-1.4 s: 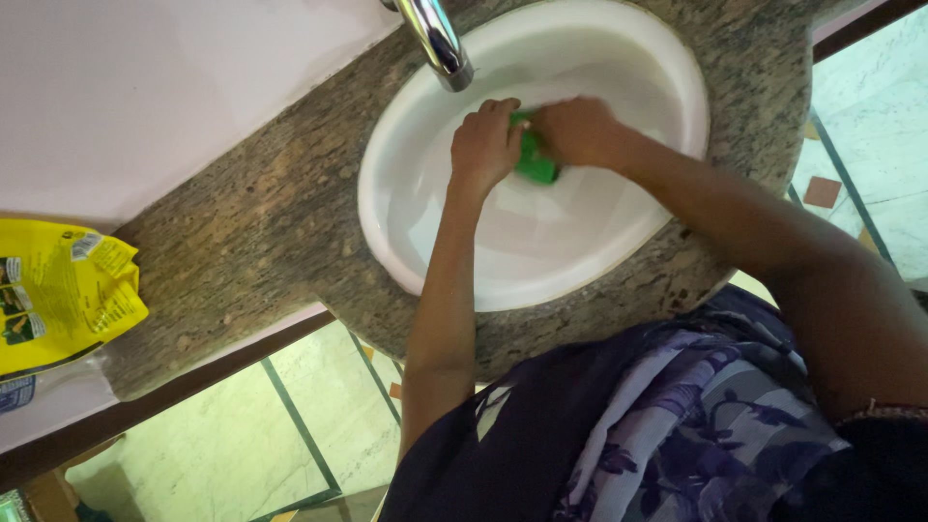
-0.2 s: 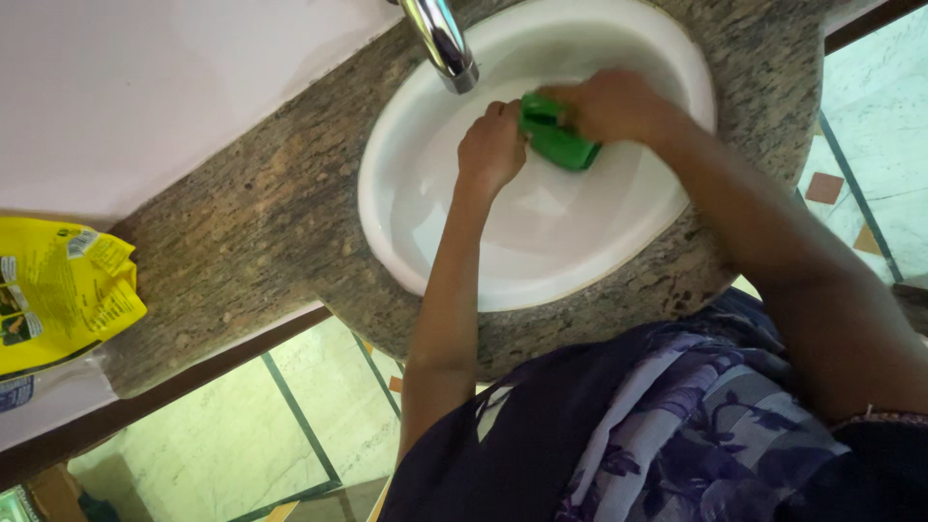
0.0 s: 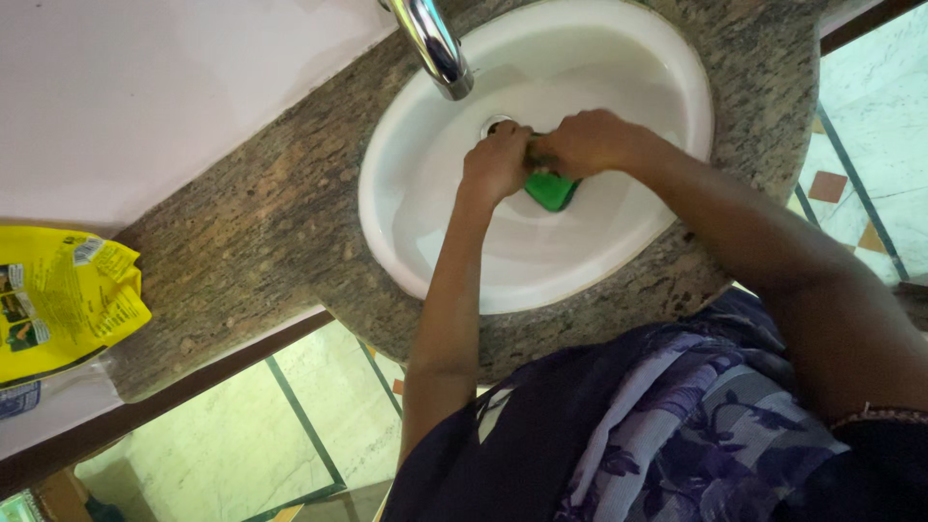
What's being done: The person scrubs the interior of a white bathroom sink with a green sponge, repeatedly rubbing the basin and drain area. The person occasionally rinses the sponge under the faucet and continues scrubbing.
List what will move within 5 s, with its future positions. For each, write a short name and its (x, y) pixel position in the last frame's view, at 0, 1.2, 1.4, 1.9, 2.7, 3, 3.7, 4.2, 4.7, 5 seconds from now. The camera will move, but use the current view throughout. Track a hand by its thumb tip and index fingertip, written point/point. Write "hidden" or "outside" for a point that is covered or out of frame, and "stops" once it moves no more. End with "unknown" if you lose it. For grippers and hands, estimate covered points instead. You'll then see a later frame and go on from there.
green scrub sponge with handle: (552, 177) (546, 218) (548, 162) (551, 144) (540, 148) (541, 209) (533, 152) (532, 173) (541, 212) (532, 153)
left hand: (527, 166)/(527, 129) (521, 135)/(520, 112) (523, 142)/(520, 117) (521, 139)/(520, 109) (513, 112)/(499, 78) (508, 92)/(499, 70) (496, 78)/(511, 67) (504, 79)/(512, 67) (511, 81)/(516, 70) (513, 84)/(515, 69)
right hand: (550, 168)/(535, 155) (559, 222)/(529, 203) (561, 184)/(536, 164) (559, 170)/(536, 150) (554, 175)/(531, 155) (555, 207)/(529, 197) (548, 192)/(526, 168) (539, 190)/(517, 183) (537, 214)/(517, 209) (539, 180)/(521, 173)

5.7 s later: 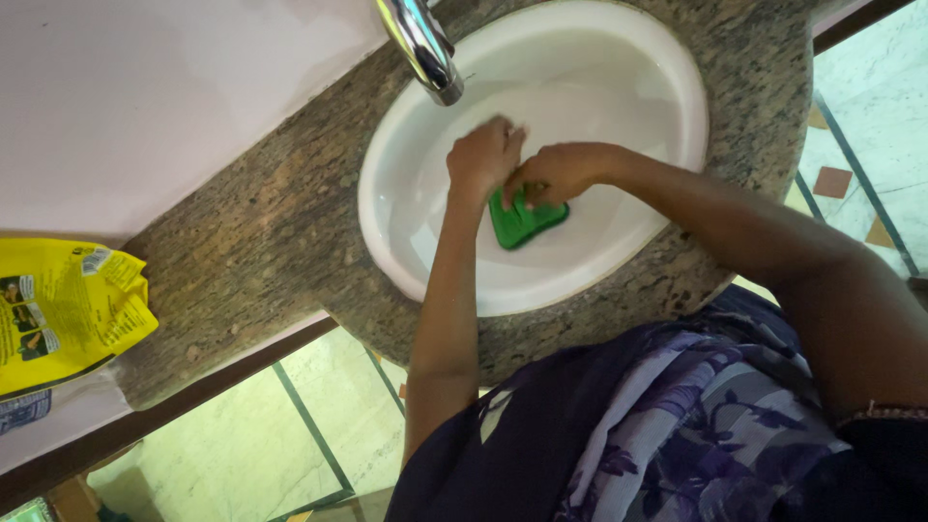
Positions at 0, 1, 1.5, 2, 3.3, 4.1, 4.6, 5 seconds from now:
green scrub sponge with handle: (522, 212) (507, 148) (525, 152) (536, 152) (553, 190) (548, 205) (557, 218) (539, 209)
left hand: (522, 121)/(508, 132) (477, 152)/(483, 139) (504, 150)/(507, 141) (520, 154)/(524, 137) (543, 188)/(547, 178) (538, 184)/(540, 184) (542, 208)/(557, 200) (520, 190)/(525, 188)
right hand: (533, 211)/(512, 211) (561, 117)/(554, 109) (566, 86)/(560, 80) (556, 93)/(555, 87) (559, 100)/(557, 95) (557, 106)/(557, 103) stops

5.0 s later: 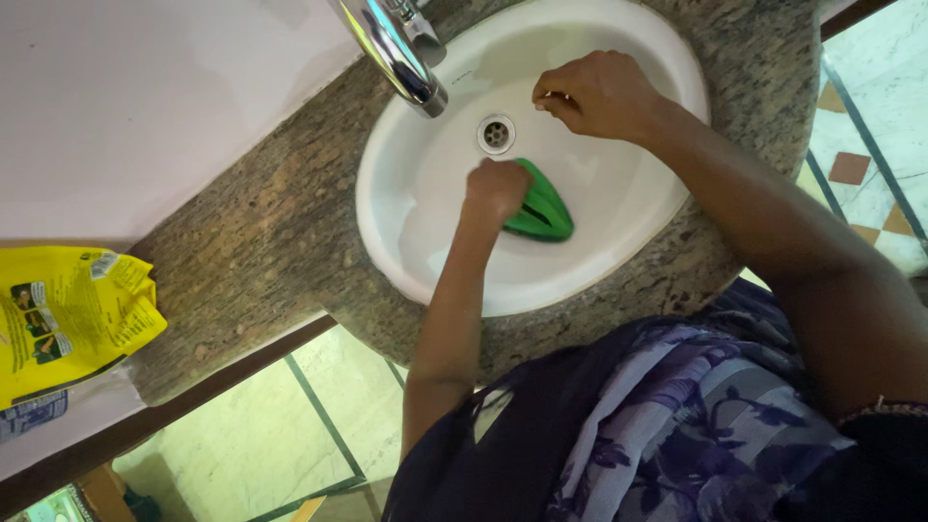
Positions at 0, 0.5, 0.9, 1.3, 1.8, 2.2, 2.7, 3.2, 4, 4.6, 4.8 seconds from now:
green scrub sponge with handle: (535, 206) (564, 217) (551, 210) (535, 197) (537, 163) (554, 161) (561, 157) (563, 137) (531, 191) (527, 130) (508, 204)
left hand: (515, 187)/(520, 186) (540, 211)/(559, 198) (531, 200)/(546, 192) (515, 178)/(516, 179) (511, 163)/(514, 138) (538, 154)/(529, 149) (541, 163)/(536, 160) (507, 163)/(503, 162) (472, 89)/(481, 73) (479, 91)/(480, 75) (483, 92)/(482, 76)
right hand: (549, 105)/(546, 103) (547, 108)/(545, 106) (546, 113)/(545, 109) (545, 116)/(543, 112) (540, 116)/(539, 111) (547, 112)/(565, 107) (548, 134)/(569, 119) (543, 126)/(547, 121) (542, 182)/(526, 170) (532, 145)/(544, 137) (519, 188)/(518, 178)

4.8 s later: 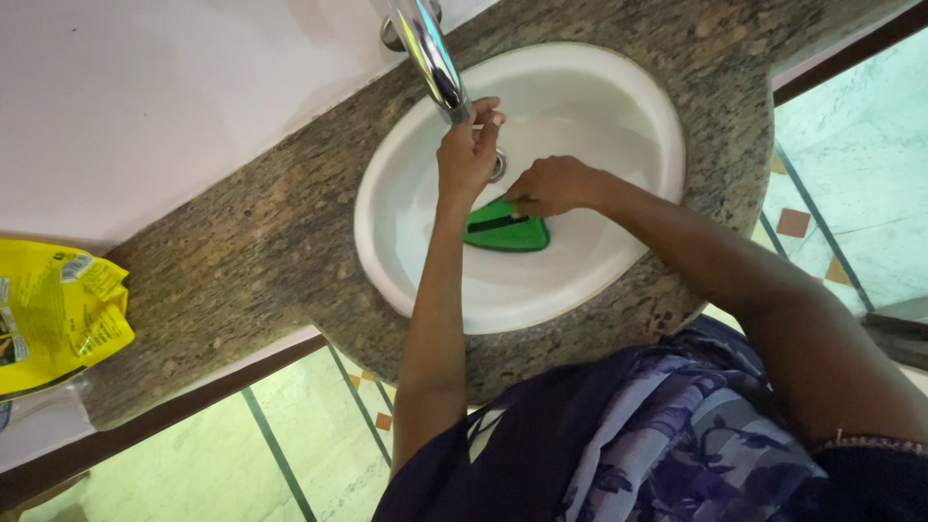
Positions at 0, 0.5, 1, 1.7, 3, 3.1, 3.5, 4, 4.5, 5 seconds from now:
green scrub sponge with handle: (510, 226) (517, 232) (534, 200) (512, 212) (523, 223) (516, 263) (529, 215) (499, 211) (469, 182) (468, 179)
left hand: (496, 118)/(494, 103) (501, 118)/(497, 102) (504, 123)/(501, 106) (510, 121)/(506, 104) (524, 128)/(520, 112) (525, 134)/(521, 116) (517, 176)/(522, 181) (487, 211)/(502, 193) (483, 182)/(480, 178) (483, 179)/(485, 168)
right hand: (522, 211)/(520, 201) (527, 214)/(528, 207) (540, 194)/(540, 181) (525, 201)/(523, 191) (530, 218)/(518, 205) (525, 239)/(513, 240) (547, 213)/(540, 197) (545, 157)/(539, 145) (548, 149)/(545, 137) (554, 144)/(550, 131)

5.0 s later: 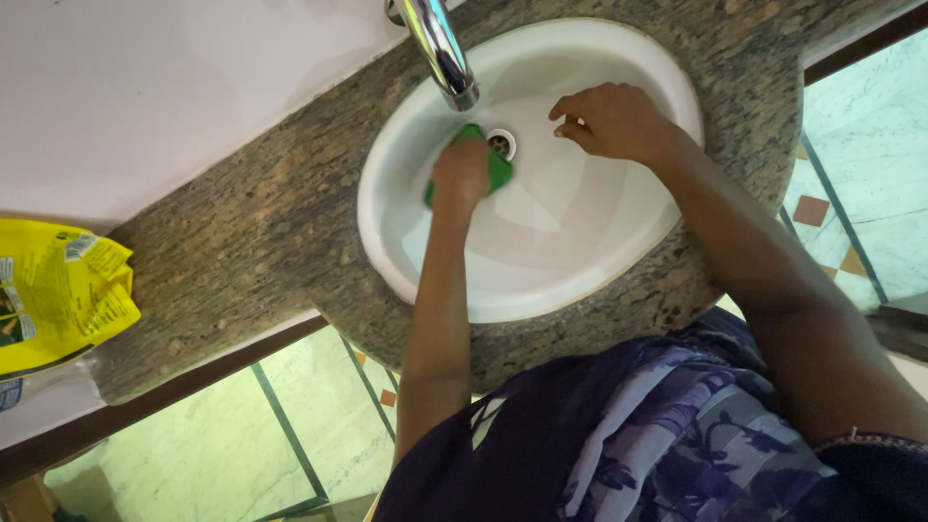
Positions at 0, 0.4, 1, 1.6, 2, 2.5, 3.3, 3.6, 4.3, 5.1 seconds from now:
green scrub sponge with handle: (473, 168) (510, 164) (558, 189) (485, 154) (547, 178) (534, 177) (548, 203) (528, 179) (535, 191) (511, 184)
left hand: (487, 169)/(490, 157) (486, 156)/(483, 149) (537, 189)/(546, 168) (489, 163)/(484, 157) (516, 171)/(530, 150) (510, 178)/(521, 156) (541, 182)/(542, 158) (505, 179)/(508, 169) (515, 174)/(510, 165) (498, 140)/(489, 128)
right hand: (561, 134)/(558, 120) (561, 137)/(555, 122) (557, 140)/(552, 127) (558, 142)/(553, 130) (561, 143)/(552, 129) outside/(673, 492) (524, 253)/(518, 249) (540, 167)/(531, 147) (547, 185)/(541, 170) (515, 195)/(511, 174)

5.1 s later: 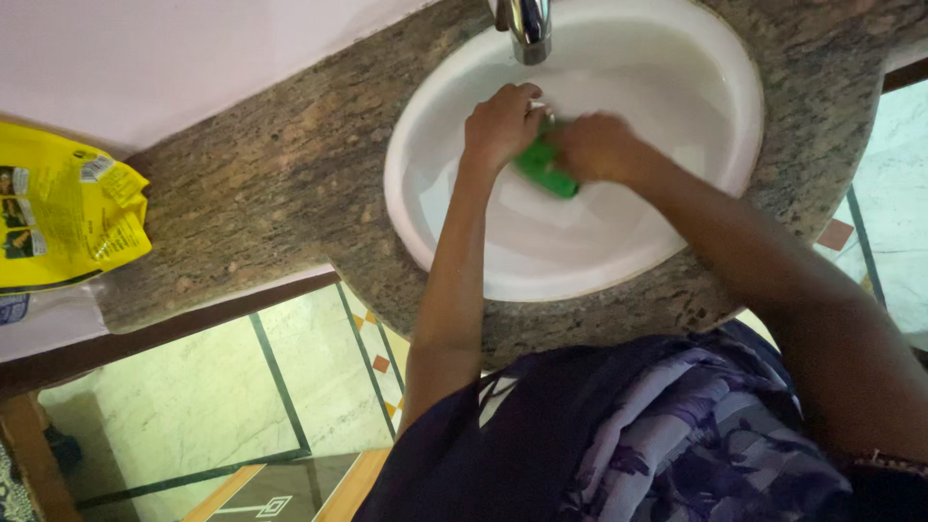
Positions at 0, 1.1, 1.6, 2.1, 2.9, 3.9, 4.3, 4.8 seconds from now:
green scrub sponge with handle: (548, 161) (495, 220) (530, 212) (566, 166) (554, 202) (567, 137) (541, 185) (564, 150)
left hand: (545, 112)/(536, 98) (550, 110)/(543, 95) (519, 83)/(518, 71) (531, 95)/(517, 93) (530, 96)/(518, 100) (532, 101)/(516, 103) (534, 100)/(520, 105) (537, 156)/(544, 142)
right hand: (551, 172)/(549, 150) (517, 202)/(505, 187) (546, 207)/(537, 193) (576, 163)/(570, 144) (562, 191)/(550, 175) (566, 151)/(563, 128) (555, 183)/(535, 167) (568, 159)/(549, 145)

